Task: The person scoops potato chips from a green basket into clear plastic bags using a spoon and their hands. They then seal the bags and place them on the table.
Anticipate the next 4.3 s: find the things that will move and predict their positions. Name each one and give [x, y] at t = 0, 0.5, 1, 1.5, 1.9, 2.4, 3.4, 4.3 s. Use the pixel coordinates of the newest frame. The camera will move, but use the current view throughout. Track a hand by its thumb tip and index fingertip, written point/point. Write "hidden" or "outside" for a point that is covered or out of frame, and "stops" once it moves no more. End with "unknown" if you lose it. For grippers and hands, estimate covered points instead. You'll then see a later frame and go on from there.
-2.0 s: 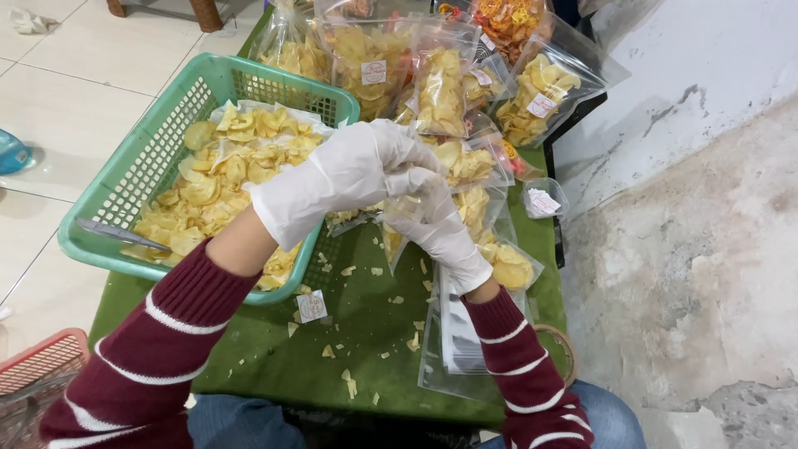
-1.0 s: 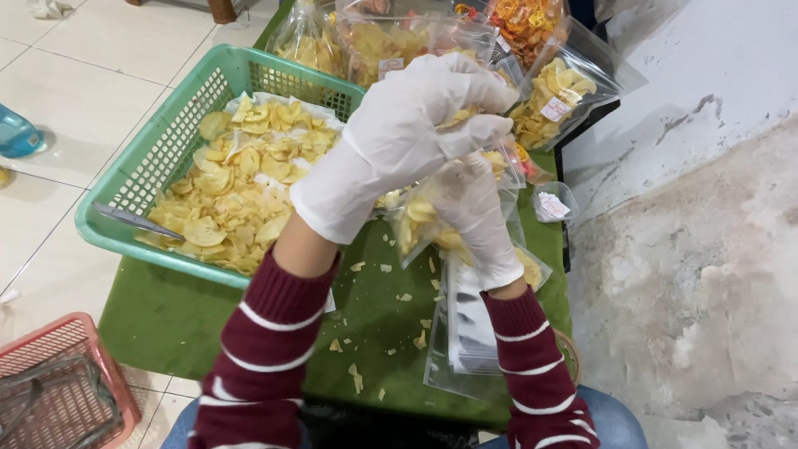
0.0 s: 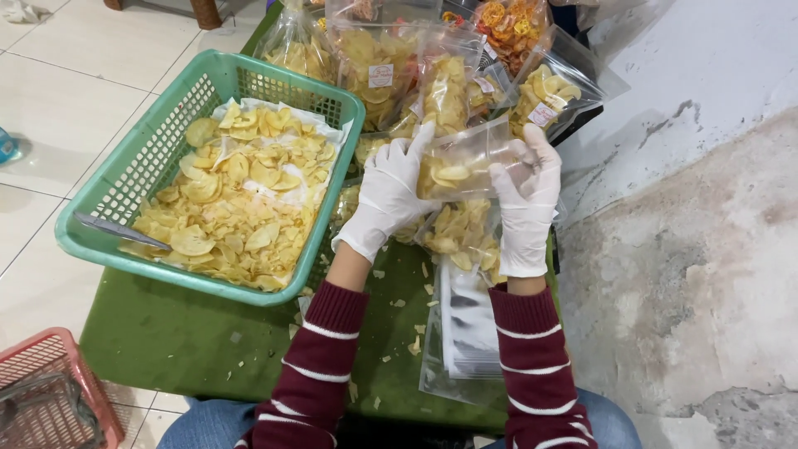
clear plastic zip bag of chips: [464, 165] [462, 167] [472, 176] [470, 182] [467, 193] [438, 176] [443, 172] [448, 208]
left hand: [438, 207]/[428, 126] [441, 200]/[435, 127] [470, 205]/[466, 134] [469, 202]/[478, 145] [457, 209]/[473, 151] [456, 197]/[466, 135] [469, 171]/[417, 93] [470, 152]/[452, 73]
right hand: [491, 166]/[538, 130] [464, 168]/[482, 150] [457, 187]/[457, 196] [443, 204]/[445, 188] [437, 207]/[438, 208] [437, 206]/[447, 172] [439, 208]/[551, 127] [431, 207]/[478, 133]

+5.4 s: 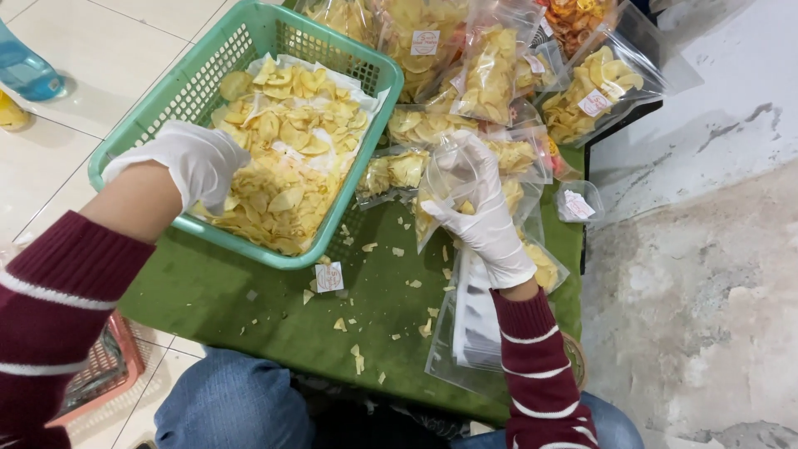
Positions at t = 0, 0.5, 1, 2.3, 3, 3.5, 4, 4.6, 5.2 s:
large handful of potato chips: hidden [246, 187] [256, 194] [444, 106] [470, 129] [476, 122] [455, 136] [446, 147] [465, 172]
left hand: [214, 210]/[230, 168] [243, 223]/[249, 180] [241, 233]/[268, 198] [452, 103]/[474, 79] [455, 125]/[500, 110] [482, 124]/[505, 92] [454, 142]/[446, 135] [466, 151]/[439, 142] [485, 139]/[477, 116]
right hand: [421, 206]/[466, 131] [418, 204]/[462, 130] [419, 204]/[460, 131] [425, 201]/[457, 133] [432, 198]/[450, 153] [432, 200]/[455, 165] [429, 202]/[465, 135] [420, 206]/[454, 134] [430, 201]/[463, 147]

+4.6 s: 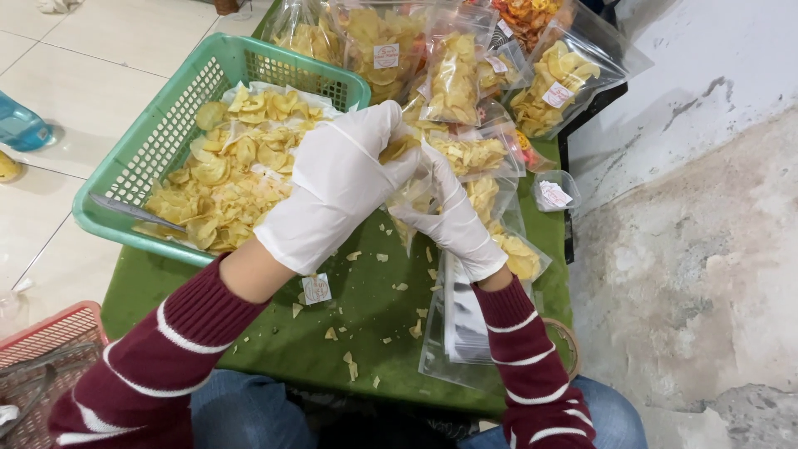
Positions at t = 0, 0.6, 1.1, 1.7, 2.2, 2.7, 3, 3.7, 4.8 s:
clear plastic zip bag of chips: [415, 197] [421, 190] [424, 187] [442, 192] [426, 137] [454, 176] [463, 180] [447, 175] [440, 189]
large handful of potato chips: [399, 150] [424, 172] [426, 182] hidden hidden hidden hidden hidden hidden
left hand: [418, 152]/[392, 146] [437, 139]/[428, 118] [437, 136]/[430, 119] [441, 154]/[455, 124] [423, 98]/[420, 96] [459, 149]/[455, 146] [469, 152]/[466, 148] [426, 88]/[432, 89] [453, 167]/[454, 159]
right hand: [383, 208]/[407, 137] [392, 203]/[418, 148] [399, 198]/[423, 151] [454, 191]/[474, 111] [470, 157]/[491, 125] [493, 148]/[499, 152] [483, 154]/[499, 167] [504, 149]/[502, 158] [462, 163]/[476, 172]

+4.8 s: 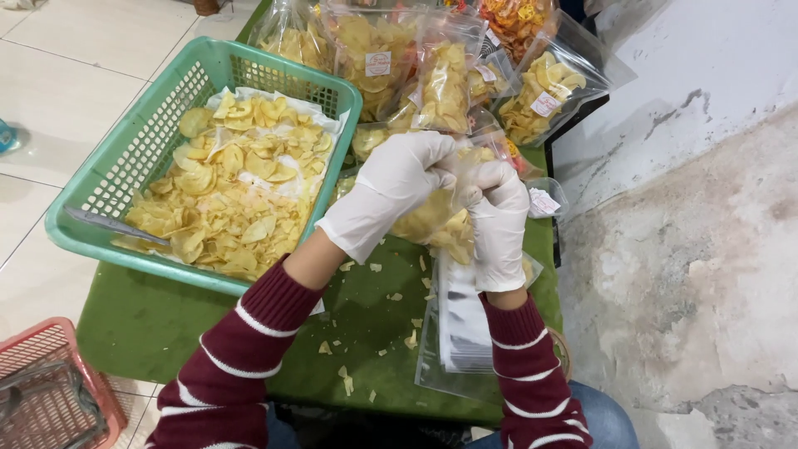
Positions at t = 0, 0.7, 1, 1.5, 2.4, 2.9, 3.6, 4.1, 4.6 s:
clear plastic zip bag of chips: [439, 202] [451, 210] [445, 227] [433, 231] [448, 217] [425, 214] [435, 223] [427, 234] [412, 153]
left hand: [450, 179]/[451, 172] [442, 166]/[436, 171] [465, 183]/[451, 177] [437, 191]/[438, 185] [434, 195]/[435, 160] [409, 129]/[399, 75] [455, 184]/[460, 166] [450, 205]/[449, 200] [365, 120]/[377, 119]
right hand: [463, 179]/[476, 187] [490, 184]/[477, 187] [476, 180]/[463, 197] [456, 188]/[455, 188] [480, 188]/[463, 182] [460, 216]/[441, 209] [476, 206]/[452, 207] [457, 205]/[438, 210] [471, 199]/[492, 189]

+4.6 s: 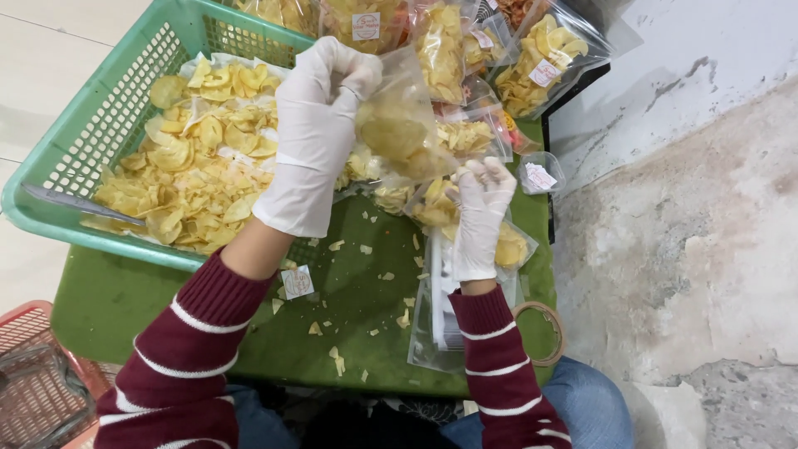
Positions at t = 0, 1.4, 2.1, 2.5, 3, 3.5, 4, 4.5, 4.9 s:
clear plastic zip bag of chips: [401, 122] [424, 131] [424, 135] [426, 135] [429, 144] [434, 137] [434, 144] [429, 135] [402, 197]
left hand: [350, 86]/[362, 84] [372, 101]/[386, 98] [369, 105]/[384, 102] [374, 94]/[386, 92] [368, 113]/[386, 112] [369, 116]/[391, 109] [367, 114]/[397, 99] [389, 87]/[390, 111] [412, 119]/[419, 136]
right hand: [466, 174]/[489, 163] [458, 177]/[454, 188] [451, 182]/[455, 158] [456, 181]/[462, 158] [454, 209]/[467, 193] [460, 178]/[461, 166] [457, 191]/[466, 183] [455, 177]/[462, 153] [460, 174]/[494, 146]

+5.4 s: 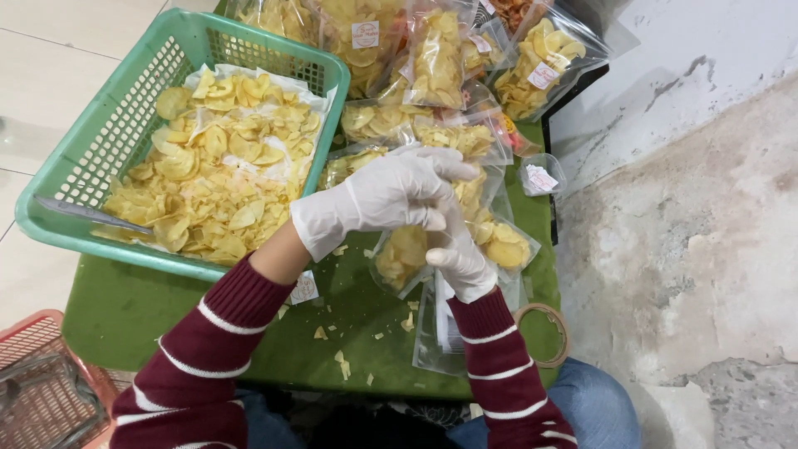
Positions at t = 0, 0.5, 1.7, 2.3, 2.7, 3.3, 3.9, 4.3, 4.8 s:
clear plastic zip bag of chips: [405, 247] [394, 231] [389, 225] [391, 226] [380, 222] [383, 210] [383, 209] [384, 207] [378, 212]
small pinch of potato chips: hidden hidden [248, 235] [236, 171] [367, 131] [400, 122] [399, 125] [392, 146] hidden
left hand: [443, 224]/[448, 214] [304, 171]/[276, 19] [242, 263]/[261, 226] [255, 189]/[264, 173] [389, 148]/[397, 137] [414, 140]/[419, 132] [413, 142]/[420, 131] [407, 162]/[418, 153] [408, 146]/[414, 133]
right hand: [429, 255]/[424, 174] [380, 236]/[401, 183] [380, 233]/[409, 170] [380, 232]/[408, 167] [378, 206]/[384, 162] [381, 177]/[380, 133] [378, 180]/[372, 124] [385, 179]/[373, 124] [378, 184]/[364, 134]

